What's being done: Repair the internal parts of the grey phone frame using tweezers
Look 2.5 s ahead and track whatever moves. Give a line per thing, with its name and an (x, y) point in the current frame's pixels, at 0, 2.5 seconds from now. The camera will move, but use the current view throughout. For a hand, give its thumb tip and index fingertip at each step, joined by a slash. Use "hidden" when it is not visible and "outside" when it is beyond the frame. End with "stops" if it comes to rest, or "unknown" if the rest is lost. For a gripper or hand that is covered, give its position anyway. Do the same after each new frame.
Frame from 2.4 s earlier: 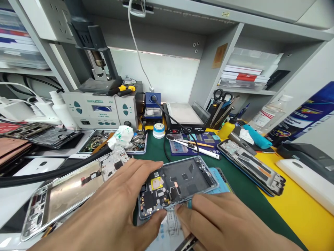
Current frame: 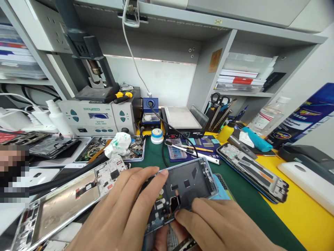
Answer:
right hand: (193, 217)/(180, 225) (197, 215)/(184, 217)

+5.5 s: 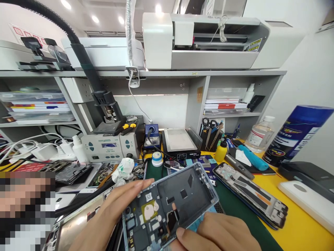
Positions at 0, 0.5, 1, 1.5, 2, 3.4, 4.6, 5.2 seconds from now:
grey phone frame: hidden (173, 206) (164, 202) (165, 207) (160, 203) stops
metal tweezers: hidden hidden hidden (218, 215) (252, 198) (203, 211) (201, 207) (201, 210)

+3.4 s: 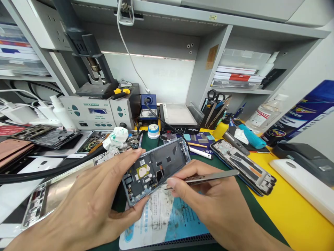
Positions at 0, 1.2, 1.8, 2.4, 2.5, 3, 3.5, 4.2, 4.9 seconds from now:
metal tweezers: (202, 179) (200, 176) (201, 178) (201, 176) (198, 174) (203, 178) (204, 180) (198, 172) (202, 181)

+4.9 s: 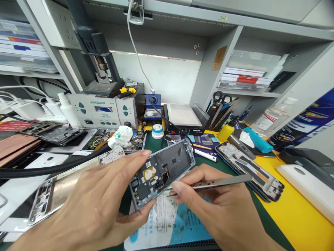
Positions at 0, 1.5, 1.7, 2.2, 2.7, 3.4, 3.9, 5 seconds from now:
metal tweezers: (210, 185) (204, 180) (205, 180) (201, 176) (202, 175) (208, 187) (206, 181) (205, 182)
right hand: (174, 180)/(177, 195) (171, 176)/(177, 190) (171, 176)/(176, 191) (171, 172)/(176, 184) (172, 170)/(179, 184) (176, 180)/(177, 197) (171, 175)/(178, 190) (170, 175)/(177, 191)

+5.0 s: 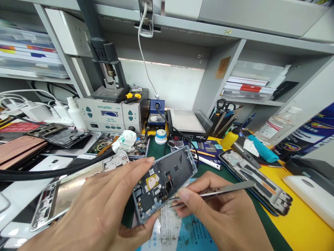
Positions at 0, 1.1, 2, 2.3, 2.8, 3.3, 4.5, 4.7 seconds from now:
grey phone frame: (165, 182) (165, 183) (165, 182) (163, 179) (164, 183) (169, 184) (176, 181) (176, 181)
metal tweezers: (212, 193) (215, 199) (217, 198) (232, 178) (236, 170) (243, 165) (234, 161) (236, 162)
left hand: (146, 196)/(150, 163) (145, 200)/(150, 164) (146, 201)/(151, 165) (146, 197)/(150, 160) (143, 199)/(156, 168) (143, 196)/(158, 167) (151, 240)/(166, 221) (153, 245)/(164, 224)
right hand: (177, 184)/(182, 201) (180, 189)/(182, 207) (183, 184)/(188, 205) (200, 163)/(205, 186) (212, 155)/(215, 175) (222, 150)/(223, 167) (215, 147)/(223, 162) (217, 146)/(225, 161)

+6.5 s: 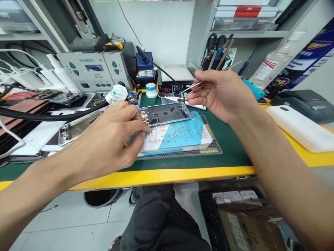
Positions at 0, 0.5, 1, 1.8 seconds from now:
left hand: (144, 132)/(150, 134) (148, 129)/(141, 133) (154, 134)/(150, 141) (157, 128)/(155, 137)

